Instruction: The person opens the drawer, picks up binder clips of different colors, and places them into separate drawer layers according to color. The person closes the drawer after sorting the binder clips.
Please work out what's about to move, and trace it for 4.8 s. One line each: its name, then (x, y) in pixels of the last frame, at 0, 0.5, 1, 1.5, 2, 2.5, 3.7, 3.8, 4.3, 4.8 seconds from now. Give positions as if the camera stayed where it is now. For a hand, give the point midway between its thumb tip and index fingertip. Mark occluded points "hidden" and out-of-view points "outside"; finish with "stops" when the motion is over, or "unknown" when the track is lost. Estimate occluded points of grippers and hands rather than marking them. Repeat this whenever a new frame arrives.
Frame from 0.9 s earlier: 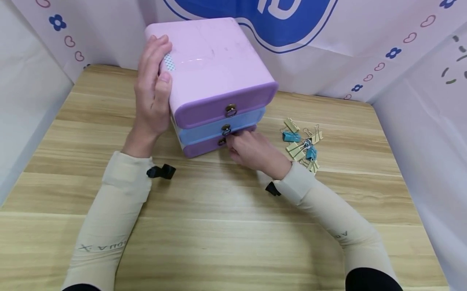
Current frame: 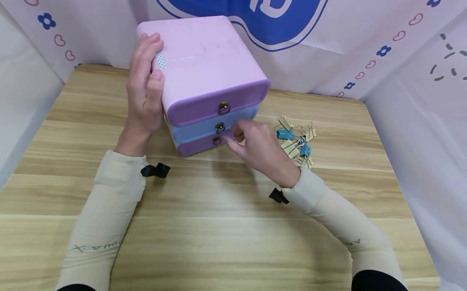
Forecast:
light blue drawer: (216, 126) (216, 126) (216, 126) (217, 127) (218, 134) (221, 139) (224, 146) stops
right hand: (223, 137) (216, 135) (218, 137) (219, 138) (222, 146) (228, 159) (233, 170) (232, 169) (240, 168) (264, 164)

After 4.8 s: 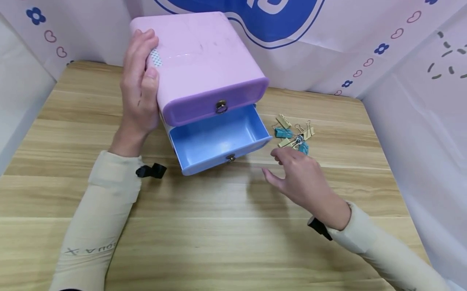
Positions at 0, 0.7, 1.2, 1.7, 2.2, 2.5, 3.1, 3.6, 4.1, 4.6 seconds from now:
small yellow binder clips: (303, 163) (303, 163) (303, 163) (305, 161) (306, 161) (306, 161) (308, 154) (301, 137) (279, 123) (254, 120)
right hand: (262, 164) (294, 157) (300, 162) (298, 166) (299, 164) (299, 165) (298, 158) (293, 141) (270, 128) (245, 124)

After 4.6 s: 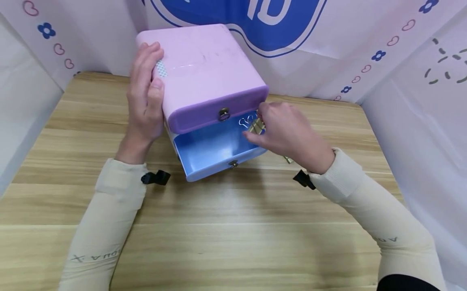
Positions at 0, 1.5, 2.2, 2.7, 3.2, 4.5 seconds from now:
small yellow binder clips: (256, 126) (240, 143) stops
large yellow binder clip: (289, 160) (289, 160) (289, 160) (289, 160) (285, 154) (288, 145)
right hand: (247, 130) (273, 128) (291, 136) (293, 141) (290, 145) (294, 136)

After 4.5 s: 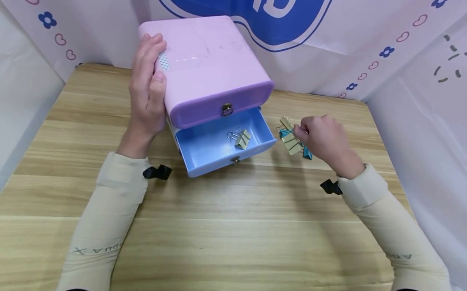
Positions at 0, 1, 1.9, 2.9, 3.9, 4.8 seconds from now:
large yellow binder clip: (292, 143) (272, 120) (223, 142) (210, 152) stops
right hand: (297, 133) (282, 108) (229, 131) (254, 121) (286, 114) (280, 124)

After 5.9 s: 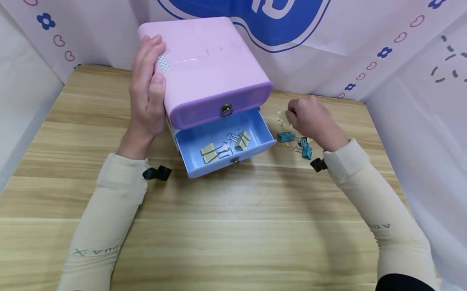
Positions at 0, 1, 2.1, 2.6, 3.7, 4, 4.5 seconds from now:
yellow binder clip: (287, 119) (274, 116) (249, 136) stops
right hand: (285, 116) (273, 117) (254, 121) (281, 117) (309, 128) stops

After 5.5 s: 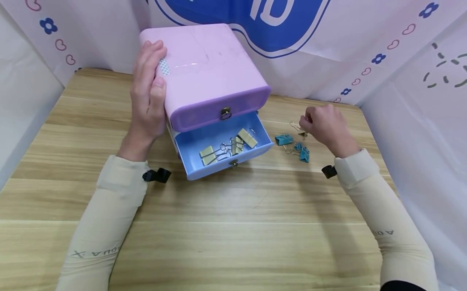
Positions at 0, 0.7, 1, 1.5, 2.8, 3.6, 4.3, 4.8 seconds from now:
yellow binder clip: (302, 129) (287, 127) (274, 127) (240, 139) (227, 148) stops
right hand: (303, 121) (285, 115) (272, 115) (238, 123) (237, 129) (255, 154) (238, 174) (233, 171)

